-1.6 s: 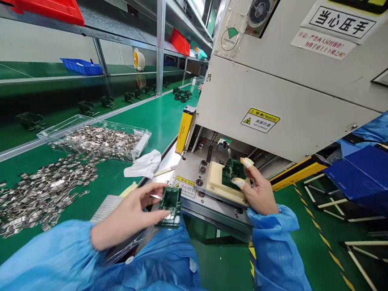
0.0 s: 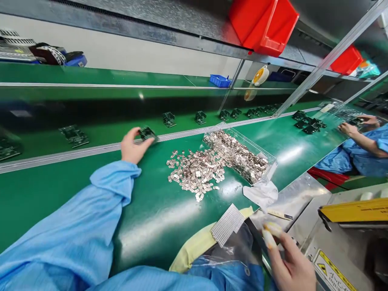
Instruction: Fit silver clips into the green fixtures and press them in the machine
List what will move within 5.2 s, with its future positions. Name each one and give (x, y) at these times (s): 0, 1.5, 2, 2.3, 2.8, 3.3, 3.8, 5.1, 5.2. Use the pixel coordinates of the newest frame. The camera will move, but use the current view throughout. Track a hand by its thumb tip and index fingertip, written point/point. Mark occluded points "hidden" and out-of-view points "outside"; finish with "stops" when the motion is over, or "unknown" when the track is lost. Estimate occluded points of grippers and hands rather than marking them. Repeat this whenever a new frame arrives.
green plastic fixture: (147, 135) (154, 124) stops
green plastic fixture: (74, 136) (81, 131) (215, 192) (225, 202) (228, 212) (229, 219) (226, 222) (252, 222) (248, 219)
left hand: (153, 139)/(141, 128) (105, 136)/(81, 137) (222, 205)/(207, 186) (226, 214)/(211, 194) (226, 228)/(217, 199) (223, 226)/(221, 206) (222, 223)/(220, 208) (249, 222)/(240, 205) (245, 224)/(237, 205)
right hand: (259, 232)/(255, 222) (214, 173)/(213, 172) (221, 224)/(215, 217) (233, 235)/(225, 234) (238, 225)/(234, 218) (228, 230)/(225, 223) (225, 225)/(227, 219) (231, 230)/(229, 241) (231, 233)/(228, 244)

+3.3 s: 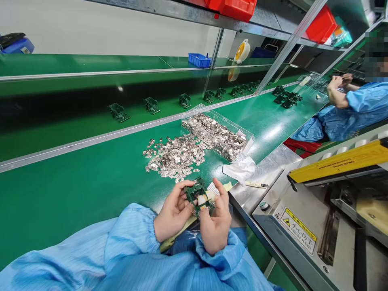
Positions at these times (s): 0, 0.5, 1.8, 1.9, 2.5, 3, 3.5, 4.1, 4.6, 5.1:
green plastic fixture: (199, 196) (197, 199) (220, 192) (217, 190) (215, 187) (209, 200) (211, 202) (219, 214) (251, 241) hidden
left hand: (197, 203)/(194, 185) (197, 200)/(195, 188) (223, 196)/(216, 181) (220, 198)/(213, 182) (219, 192)/(210, 178) (208, 203)/(204, 189) (207, 207)/(208, 194) (215, 219)/(214, 203) (251, 247)/(253, 223) outside
right hand: (204, 206)/(200, 200) (200, 202)/(202, 196) (210, 205)/(210, 215) (211, 208)/(209, 218) (212, 224)/(211, 219) (223, 214)/(220, 213) (210, 207)/(212, 209) (220, 213)/(224, 206) (246, 261)/(260, 216) outside

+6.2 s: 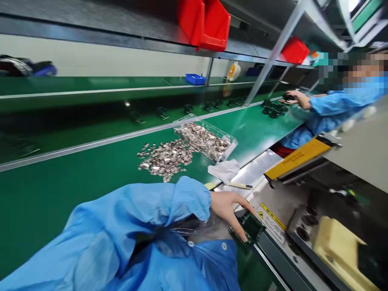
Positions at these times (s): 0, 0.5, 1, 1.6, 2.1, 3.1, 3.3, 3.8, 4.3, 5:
green plastic fixture: (249, 228) (154, 164) (96, 124) (119, 121) stops
green plastic fixture: (21, 148) (21, 148) (21, 148) (21, 148) (28, 139) (186, 200) (186, 200) (184, 202) (187, 210) (198, 180)

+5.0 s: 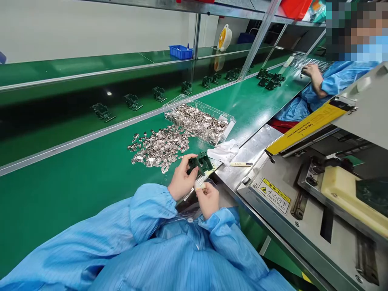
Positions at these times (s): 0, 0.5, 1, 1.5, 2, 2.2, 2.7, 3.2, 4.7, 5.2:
green plastic fixture: (373, 194) (373, 194) (373, 194) (373, 194) (373, 194) (373, 194) (373, 194) (373, 194) (255, 208) (109, 129)
green plastic fixture: (201, 165) (204, 173) (193, 171) (194, 175) (199, 178) (198, 180) (200, 184) hidden hidden hidden
left hand: (197, 170)/(197, 158) (198, 176)/(203, 166) (195, 174)/(191, 164) (194, 178)/(192, 167) (194, 182)/(196, 171) (193, 183)/(196, 172) (199, 189)/(200, 177) (368, 237)/(373, 197) (262, 236)/(263, 200) (111, 133)/(99, 123)
right hand: (196, 186)/(197, 192) (194, 193)/(198, 201) (205, 200)/(205, 199) (206, 184)/(204, 181) (201, 181)/(199, 181) (199, 182)/(199, 180) (207, 195)/(215, 174) unknown

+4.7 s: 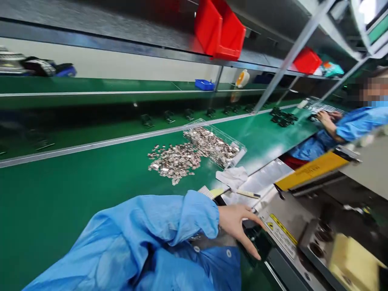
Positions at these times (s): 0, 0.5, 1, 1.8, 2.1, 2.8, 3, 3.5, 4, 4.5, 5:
green plastic fixture: (258, 238) (138, 136) (118, 123) (132, 123) stops
green plastic fixture: (38, 141) (38, 141) (38, 141) (50, 134) (133, 153) (182, 182) (182, 183) (185, 188) (184, 191) (183, 194) (185, 194)
left hand: (263, 273)/(268, 236) (140, 141)/(134, 131) (124, 127)/(110, 118) (65, 141)/(46, 134) (140, 160)/(133, 150) (186, 195)/(179, 176) (185, 199)/(180, 177) (185, 198)/(184, 181) (183, 193)/(185, 184) (183, 196)/(185, 188) (186, 196)/(183, 186)

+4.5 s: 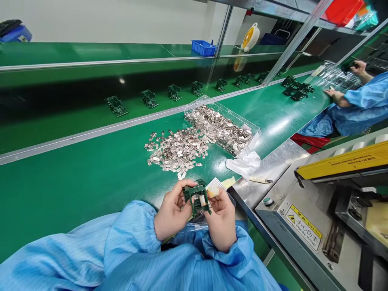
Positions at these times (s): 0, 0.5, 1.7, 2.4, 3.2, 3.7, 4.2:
green plastic fixture: (197, 199) (202, 201) (220, 187) (218, 185) (218, 187) (217, 188) (222, 193)
left hand: (196, 198)/(196, 186) (200, 199)/(195, 186) (217, 191)/(216, 177) (220, 190)/(212, 177) (216, 190)/(211, 178) (217, 192)/(213, 179) (216, 196)/(217, 183)
right hand: (198, 198)/(206, 198) (230, 205)/(228, 201) (213, 205)/(213, 213) (212, 205)/(213, 213) (239, 212)/(230, 208) (234, 204)/(227, 198) (223, 197)/(220, 193)

